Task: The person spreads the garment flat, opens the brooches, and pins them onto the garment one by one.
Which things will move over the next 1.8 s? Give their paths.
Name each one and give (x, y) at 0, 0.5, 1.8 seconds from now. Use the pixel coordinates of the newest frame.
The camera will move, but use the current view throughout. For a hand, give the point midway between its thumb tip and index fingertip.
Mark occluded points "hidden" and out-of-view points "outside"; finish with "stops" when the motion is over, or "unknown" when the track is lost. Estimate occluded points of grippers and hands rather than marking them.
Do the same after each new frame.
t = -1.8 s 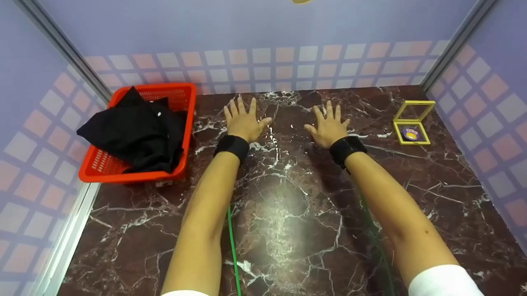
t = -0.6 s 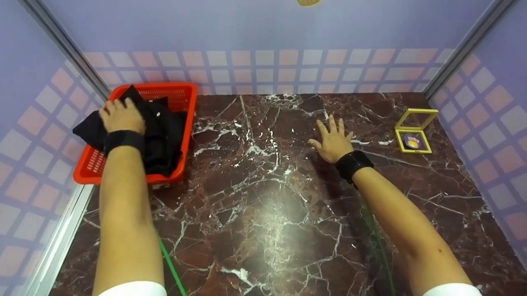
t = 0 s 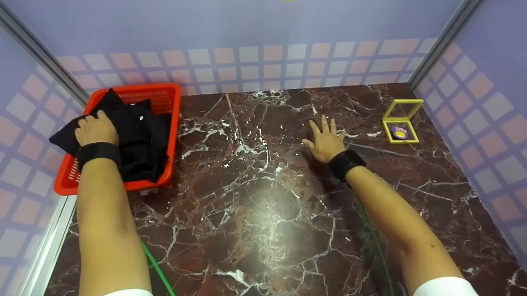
black button-up shirt: (128, 137) (125, 137) (141, 110)
left hand: (102, 117) (102, 126) (106, 38)

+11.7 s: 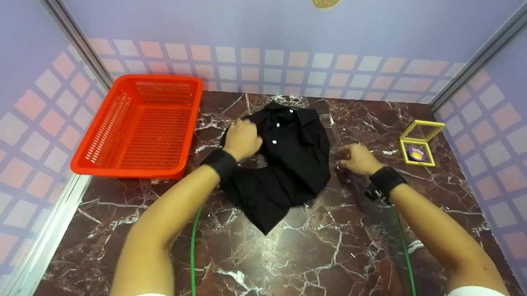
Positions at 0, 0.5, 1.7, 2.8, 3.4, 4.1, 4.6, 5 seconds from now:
black button-up shirt: hidden (283, 162) (287, 162) (294, 159) (300, 157) stops

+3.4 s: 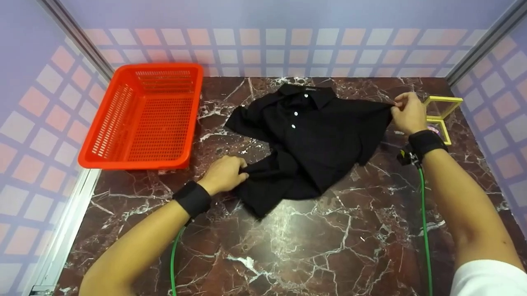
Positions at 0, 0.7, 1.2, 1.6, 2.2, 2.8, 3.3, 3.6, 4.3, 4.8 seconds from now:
black button-up shirt: (306, 141) (309, 140) (310, 140) (310, 140) (309, 140) (307, 142) (307, 144) (306, 143) (306, 144) (305, 152)
right hand: (394, 100) (400, 93) (393, 94) (394, 101) (390, 108) (328, 157) (289, 222) (274, 222) (278, 209) (297, 218)

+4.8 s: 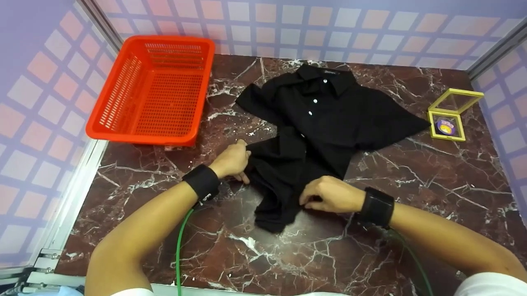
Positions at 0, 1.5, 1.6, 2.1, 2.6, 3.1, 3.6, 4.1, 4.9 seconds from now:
black button-up shirt: (315, 138) (312, 160) (312, 161) (314, 165) (314, 169) stops
left hand: (246, 149) (229, 194) (228, 198) (228, 210) (233, 226) (238, 209) (247, 126) (250, 101) (244, 100)
right hand: (301, 203) (354, 213) (356, 214) (364, 219) (373, 222) (372, 219) (359, 171) (380, 133) (383, 122)

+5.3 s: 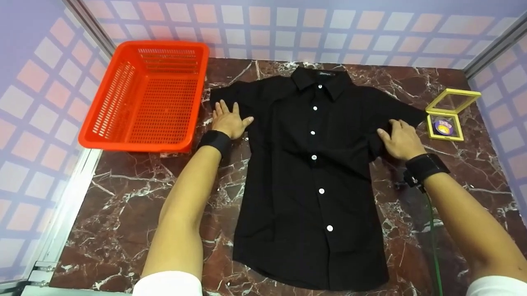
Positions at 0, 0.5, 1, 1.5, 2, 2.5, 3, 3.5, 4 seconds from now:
yellow hinged case with purple brooch: (449, 116) (449, 111) (449, 111) (451, 110) (455, 103) (460, 104) (458, 115) stops
right hand: (382, 121) (388, 119) (388, 120) (395, 109) (413, 102) (419, 104) (425, 104) (436, 95) (435, 107)

